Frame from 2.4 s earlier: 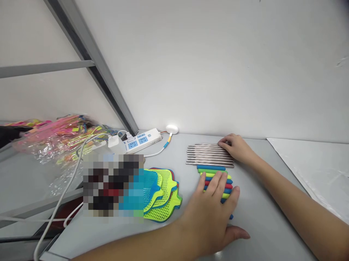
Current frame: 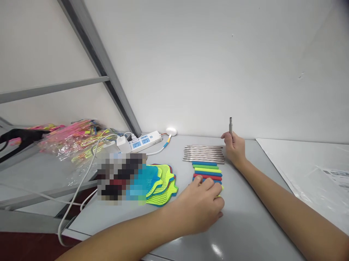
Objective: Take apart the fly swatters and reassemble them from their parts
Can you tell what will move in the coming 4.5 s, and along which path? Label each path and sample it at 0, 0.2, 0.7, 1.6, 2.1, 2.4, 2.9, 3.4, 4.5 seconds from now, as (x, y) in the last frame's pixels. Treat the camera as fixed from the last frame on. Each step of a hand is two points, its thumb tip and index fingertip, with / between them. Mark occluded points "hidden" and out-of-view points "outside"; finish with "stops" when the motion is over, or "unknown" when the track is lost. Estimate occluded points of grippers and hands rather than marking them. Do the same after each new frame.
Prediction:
telescopic metal rod: (231, 129) (236, 127) (244, 115) (247, 115) (233, 119) (228, 125) (223, 149) (229, 190) (222, 190)
blue handle grip: hidden hidden (192, 173) (200, 156) (191, 159) (200, 174) (206, 180) (215, 217) (211, 211)
left hand: (222, 214)/(215, 207) (246, 246)/(232, 228) (195, 176)/(200, 173) (190, 163)/(189, 160) (195, 165)/(201, 165) (204, 176)/(209, 181) (212, 183)/(216, 187) (227, 235)/(217, 223) (187, 175)/(202, 174)
right hand: (227, 133)/(223, 140) (233, 127)/(220, 135) (250, 103)/(221, 127) (220, 130)/(221, 144) (210, 128)/(211, 144) (205, 140)/(215, 154) (207, 144)/(203, 152) (219, 214)/(227, 226) (216, 209)/(223, 212)

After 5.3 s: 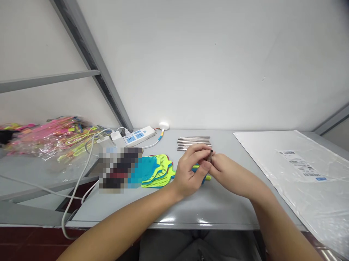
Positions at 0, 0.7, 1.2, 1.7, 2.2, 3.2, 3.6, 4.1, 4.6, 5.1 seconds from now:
telescopic metal rod: (210, 158) (206, 155) (211, 163) (222, 176) (200, 166) (191, 172) (239, 163) (223, 170) (196, 186) (193, 188)
blue handle grip: (204, 179) hidden hidden hidden (215, 186) (208, 187) (235, 182) (224, 191) (211, 198) (209, 198)
blue mesh swatter head: (142, 170) (142, 170) (142, 170) (142, 170) (146, 168) (154, 165) (198, 159) (196, 184) (158, 161) (160, 161)
left hand: (209, 163)/(215, 156) (211, 157)/(214, 168) (212, 164)/(215, 172) (222, 183)/(227, 174) (158, 178)/(154, 166) (147, 178)/(156, 170) (188, 175)/(201, 177) (206, 197)/(191, 179) (162, 164)/(165, 162) (166, 166)/(167, 163)
right hand: (202, 162)/(205, 174) (204, 174)/(196, 162) (205, 177)/(198, 166) unknown

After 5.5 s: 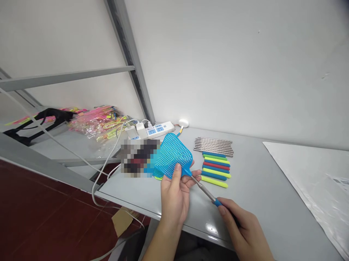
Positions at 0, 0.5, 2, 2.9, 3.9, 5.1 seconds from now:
telescopic metal rod: (208, 193) (206, 196) (229, 214) (215, 251) (254, 260) outside
blue handle grip: (224, 209) (227, 214) (243, 233) outside hidden outside
blue mesh swatter head: (173, 156) (192, 153) (199, 164) (148, 212) (191, 224) hidden
left hand: (180, 164)/(183, 161) (189, 168)/(191, 174) (217, 189)/(229, 197) (175, 213)/(188, 196) (242, 254)/(258, 254) (36, 224)/(75, 212)
right hand: (219, 209)/(211, 200) (219, 211)/(214, 203) (241, 221)/(231, 240) outside/(218, 260) outside outside

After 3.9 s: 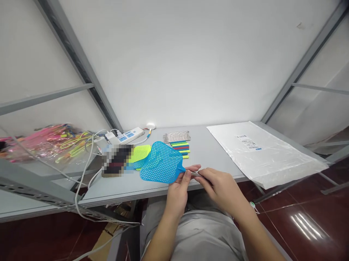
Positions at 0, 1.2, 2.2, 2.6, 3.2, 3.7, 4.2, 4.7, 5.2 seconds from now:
telescopic metal rod: (196, 174) (169, 177) (148, 184) (134, 187) (128, 188) (116, 188) (115, 188) (132, 181) (132, 184)
blue handle grip: hidden (230, 174) (244, 163) (246, 162) (238, 165) (241, 160) (239, 161) (240, 163) (232, 171)
blue mesh swatter head: (162, 163) (17, 199) outside outside outside outside outside outside outside
left hand: (189, 171)/(196, 170) (76, 185)/(92, 182) (110, 195)/(125, 192) (65, 202)/(84, 201) (132, 183)/(147, 175) (91, 189)/(112, 189) (84, 191)/(105, 183) (123, 180)/(141, 177) (152, 177)/(166, 175)
right hand: (198, 178)/(198, 180) (221, 175)/(218, 174) (209, 171)/(211, 172) (211, 168)/(214, 171) (210, 171)/(212, 171) (215, 166)/(220, 167) (214, 167)/(217, 167) (212, 167)/(213, 166) (202, 175)/(203, 175)

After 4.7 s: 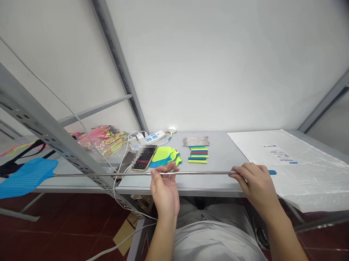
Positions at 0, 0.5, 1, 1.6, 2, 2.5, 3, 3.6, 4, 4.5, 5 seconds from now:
telescopic metal rod: (158, 173) (159, 176) (176, 174) (196, 170) (199, 172) (200, 177) (215, 172) (212, 179) (196, 174) (198, 170) (229, 154)
blue handle grip: (266, 173) (256, 179) (276, 171) (292, 169) (295, 171) (274, 176) (288, 180) (241, 180) (216, 180) (215, 177) (234, 161)
blue mesh swatter head: (26, 178) (33, 175) (55, 180) (93, 171) (96, 175) (125, 179) (147, 164) (186, 168) (165, 163) (170, 159) (219, 142)
left hand: (153, 171)/(166, 171) (175, 173)/(187, 173) (154, 175)/(171, 165) (161, 165)/(165, 177) (166, 165)/(165, 182) (193, 173)/(193, 190) (141, 167)/(152, 160) (194, 170)/(198, 167) (170, 163)/(170, 158) (189, 167)/(191, 161) (187, 167)/(190, 166)
right hand: (233, 173)/(234, 173) (222, 178)/(223, 179) (243, 174)/(243, 173) (258, 172)/(255, 166) (256, 175)/(254, 169) (237, 180)/(234, 176) (249, 178)/(246, 175) (211, 182)/(209, 181) (220, 184)/(218, 188) (221, 182)/(219, 185) (238, 164)/(238, 167)

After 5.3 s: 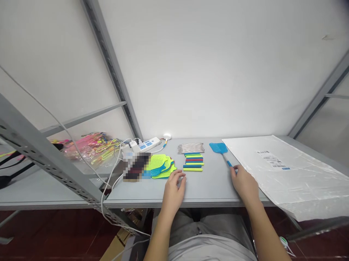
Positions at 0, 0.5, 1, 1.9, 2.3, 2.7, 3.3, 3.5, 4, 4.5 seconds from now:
lime green handle grip: (193, 170) (189, 160) (186, 168) (169, 154) (174, 157) (177, 159) (179, 160) (181, 160) (190, 153) (196, 150)
telescopic metal rod: (191, 144) (191, 144) (189, 143) (186, 133) (186, 143) (190, 147) (187, 146) (188, 146) (196, 142) (195, 153)
left hand: (186, 178)/(187, 175) (190, 175)/(192, 173) (191, 183)/(192, 179) (178, 170)/(177, 169) (181, 168)/(183, 168) (183, 170)/(186, 169) (183, 171)/(184, 170) (183, 171)/(184, 170) (190, 166)/(190, 164) (193, 165)/(190, 159)
right hand: (232, 166)/(234, 171) (225, 160)/(228, 161) (189, 140)/(189, 143) (187, 135)/(187, 135) (187, 134)/(186, 134) (192, 143)/(190, 141) (187, 143)/(186, 141) (188, 143)/(187, 143) (196, 139)/(196, 139) (195, 154)/(196, 157)

